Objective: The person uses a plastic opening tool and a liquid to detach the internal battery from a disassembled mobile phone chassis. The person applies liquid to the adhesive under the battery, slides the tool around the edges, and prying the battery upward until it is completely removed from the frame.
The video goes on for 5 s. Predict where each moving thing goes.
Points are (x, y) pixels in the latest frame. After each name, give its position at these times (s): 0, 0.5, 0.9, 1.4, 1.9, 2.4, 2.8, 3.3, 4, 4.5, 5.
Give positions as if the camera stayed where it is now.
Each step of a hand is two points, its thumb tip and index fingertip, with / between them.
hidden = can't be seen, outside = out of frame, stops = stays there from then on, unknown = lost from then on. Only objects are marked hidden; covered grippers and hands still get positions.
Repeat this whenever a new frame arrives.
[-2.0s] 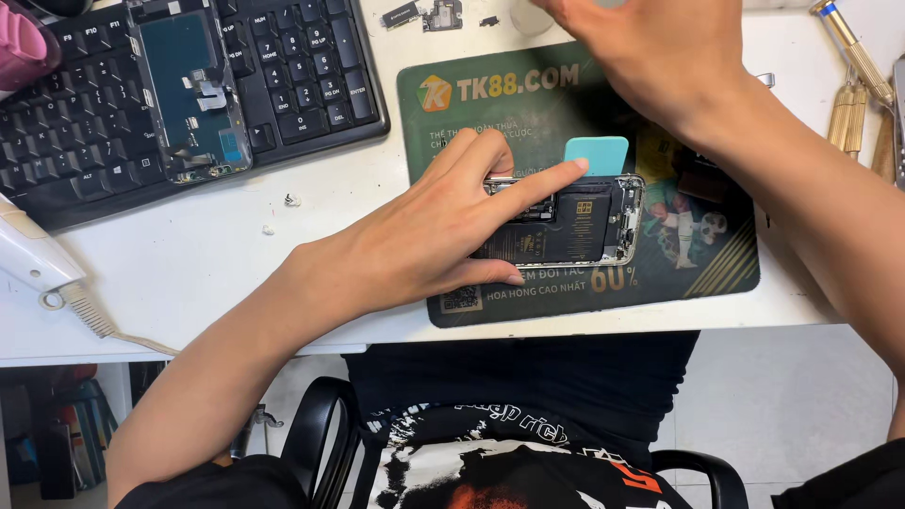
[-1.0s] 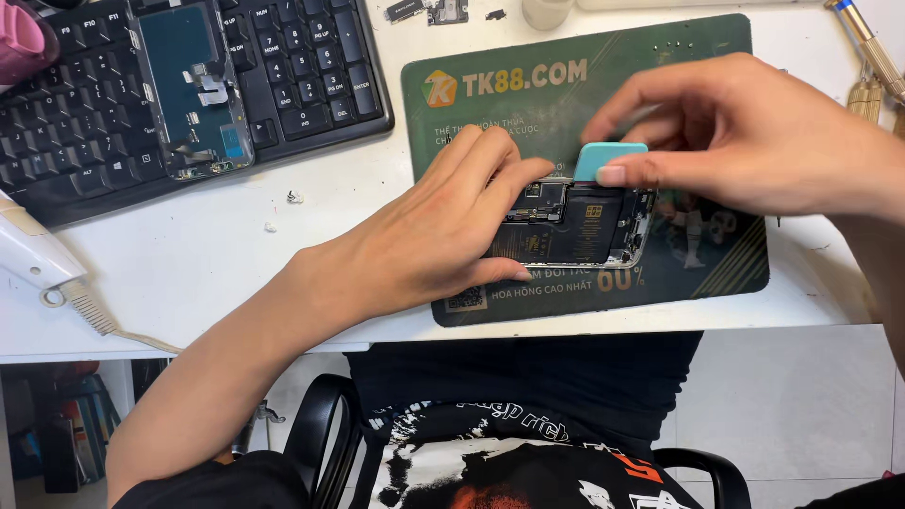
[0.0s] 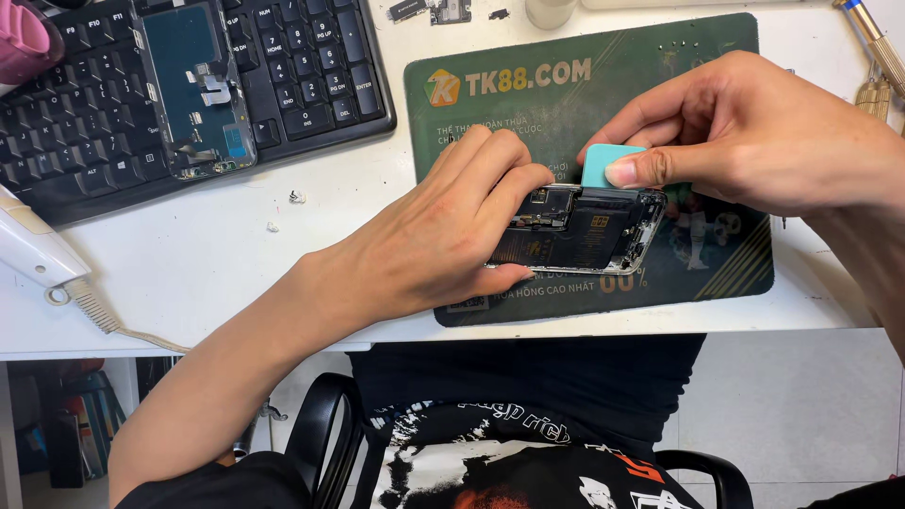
teal pry tool: (612, 167) (614, 169) (614, 169) (620, 182) (616, 177) (612, 172) (612, 172) (613, 175) (680, 131) (682, 248) (646, 239)
right hand: (608, 180)/(578, 168) (610, 182)/(578, 165) (607, 183)/(574, 166) (615, 197)/(629, 169) (604, 188)/(584, 172) (604, 183)/(582, 180) (605, 183)/(586, 185) (608, 185)/(588, 186) (668, 139)/(675, 127) (661, 248)/(692, 234) (634, 241)/(657, 227)

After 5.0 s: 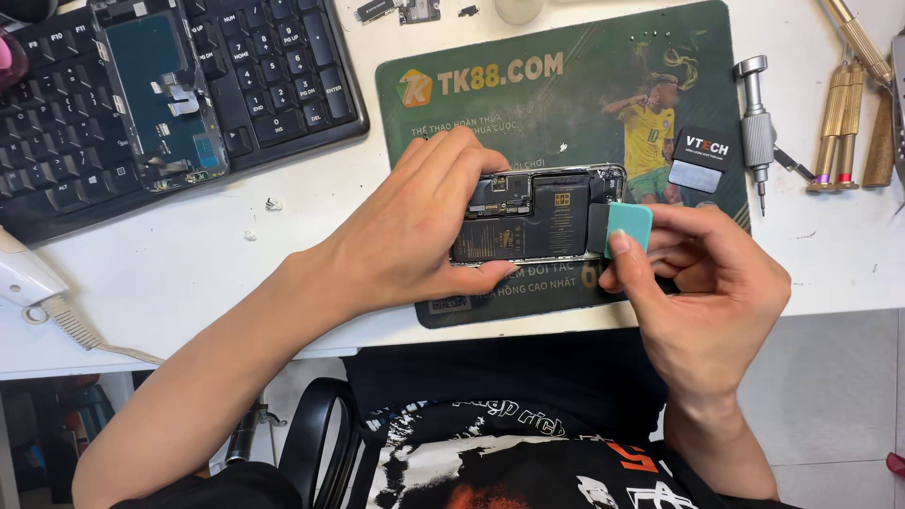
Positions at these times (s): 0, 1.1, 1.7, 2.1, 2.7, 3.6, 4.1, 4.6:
right hand: (612, 232)/(634, 217) (606, 226)/(620, 220) (607, 233)/(643, 198) (610, 226)/(630, 212) (604, 216)/(623, 200) (628, 231)/(633, 212) (618, 225)/(634, 200) (619, 208)/(627, 201)

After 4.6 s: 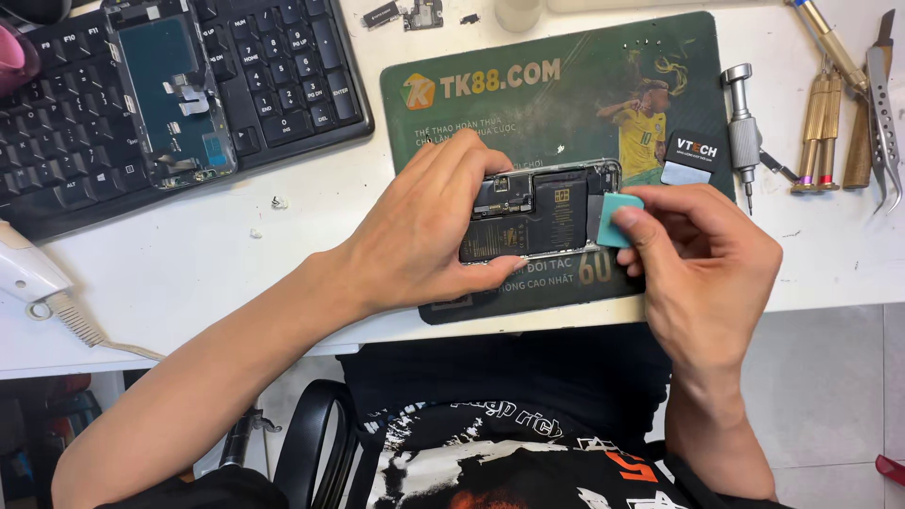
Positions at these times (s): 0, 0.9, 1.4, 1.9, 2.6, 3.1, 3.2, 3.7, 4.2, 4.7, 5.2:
teal pry tool: (617, 221) (611, 210) (609, 204) (612, 211) (608, 210) (604, 205) (605, 206) (610, 212) stops
translucent squeeze bottle with blue nozzle: (519, 13) (519, 13) (519, 13) (519, 13) (519, 13) (519, 13) (519, 13) (519, 13) (606, 137) (703, 275) (688, 274)
right hand: (615, 208)/(622, 201) (605, 189)/(619, 194) (602, 183)/(614, 188) (609, 205)/(623, 186) (603, 199)/(613, 190) (598, 193)/(611, 186) (599, 194)/(612, 187) (567, 56)/(653, 73) unknown

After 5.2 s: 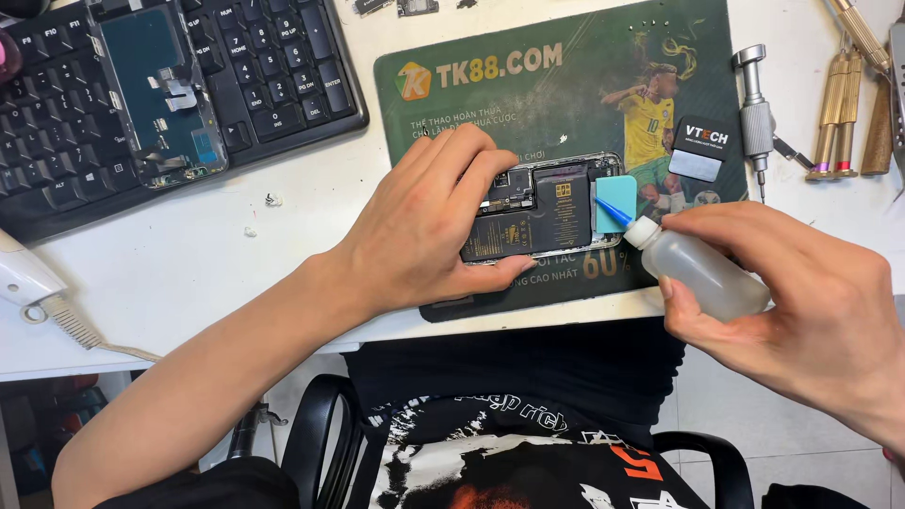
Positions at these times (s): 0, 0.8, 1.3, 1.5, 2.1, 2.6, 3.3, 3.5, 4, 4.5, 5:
translucent squeeze bottle with blue nozzle: (699, 269) (688, 273) (692, 300) (720, 288) (852, 19) (839, 30) stops
right hand: (663, 273)/(665, 229) (653, 274)/(659, 228) (658, 306)/(662, 257) (693, 304)/(700, 242) (832, 39)/(849, 55) (616, 206)/(640, 177) (604, 200)/(622, 191) (605, 204)/(623, 202) (596, 198)/(616, 192) (600, 203)/(614, 190) (609, 192)/(601, 193)

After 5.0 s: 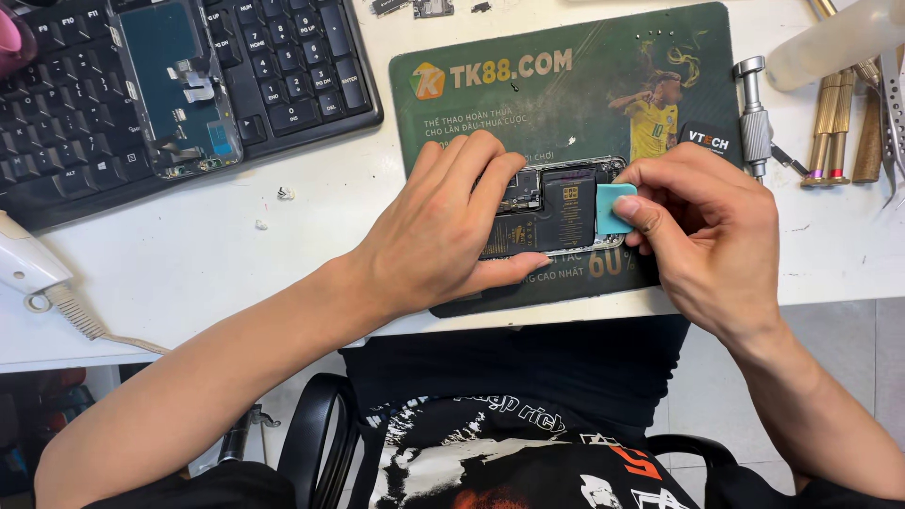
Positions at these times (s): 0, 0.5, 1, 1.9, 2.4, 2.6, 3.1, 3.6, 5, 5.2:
opened phone chassis with battery: (542, 209) (543, 211) (543, 211) (540, 208) (539, 210) (540, 208) (537, 207) (538, 209) (522, 212) (526, 213)
teal pry tool: (615, 209) (615, 211) (615, 209) (611, 210) (611, 211) (611, 210) (608, 202) (608, 208) (575, 222) (540, 218)
left hand: (545, 259)/(512, 172) (546, 261)/(513, 175) (546, 261)/(514, 175) (549, 258)/(519, 158) (549, 257)/(518, 159) (548, 256)/(512, 165) (552, 256)/(513, 164) (555, 255)/(514, 159) (494, 267)/(463, 196) (494, 274)/(455, 212)
right hand: (615, 193)/(607, 193) (617, 193)/(606, 197) (619, 191)/(612, 191) (616, 194)/(604, 194) (615, 195)/(608, 195) (620, 192)/(615, 190) (614, 182)/(604, 186) (614, 188)/(600, 192) (603, 214)/(593, 193) (576, 209)/(566, 206)

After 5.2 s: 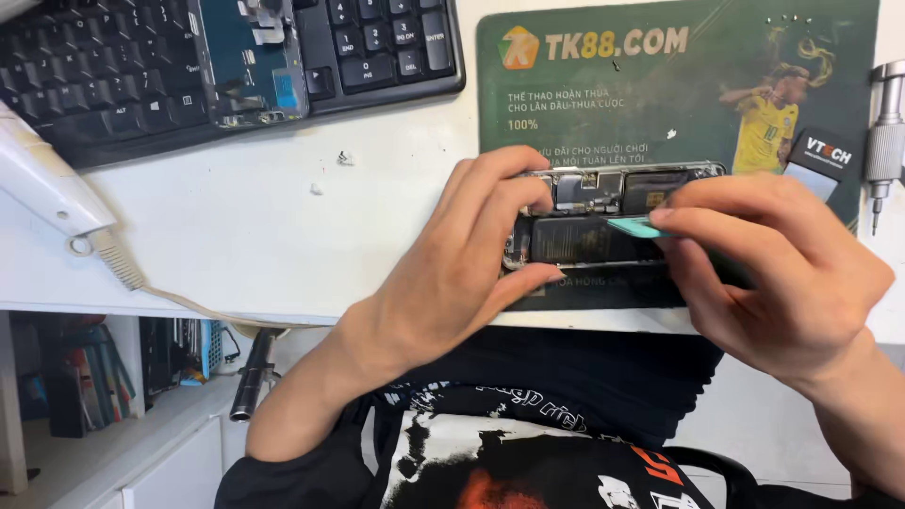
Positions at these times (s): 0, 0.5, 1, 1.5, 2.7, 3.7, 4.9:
teal pry tool: (638, 226) (627, 243) (627, 254) (586, 263) (557, 231) (582, 196) (582, 190)
left hand: (560, 276)/(537, 208) (557, 270)/(533, 217) (557, 272)/(531, 218) (554, 269)/(532, 201) (552, 282)/(527, 199) (559, 280)/(530, 208) (559, 275)/(557, 204)
right hand: (674, 219)/(663, 215) (664, 234)/(645, 236) (652, 246)/(640, 235) (632, 270)/(618, 251) (589, 225)/(583, 224) (577, 205)/(572, 152) (899, 119)/(889, 171)

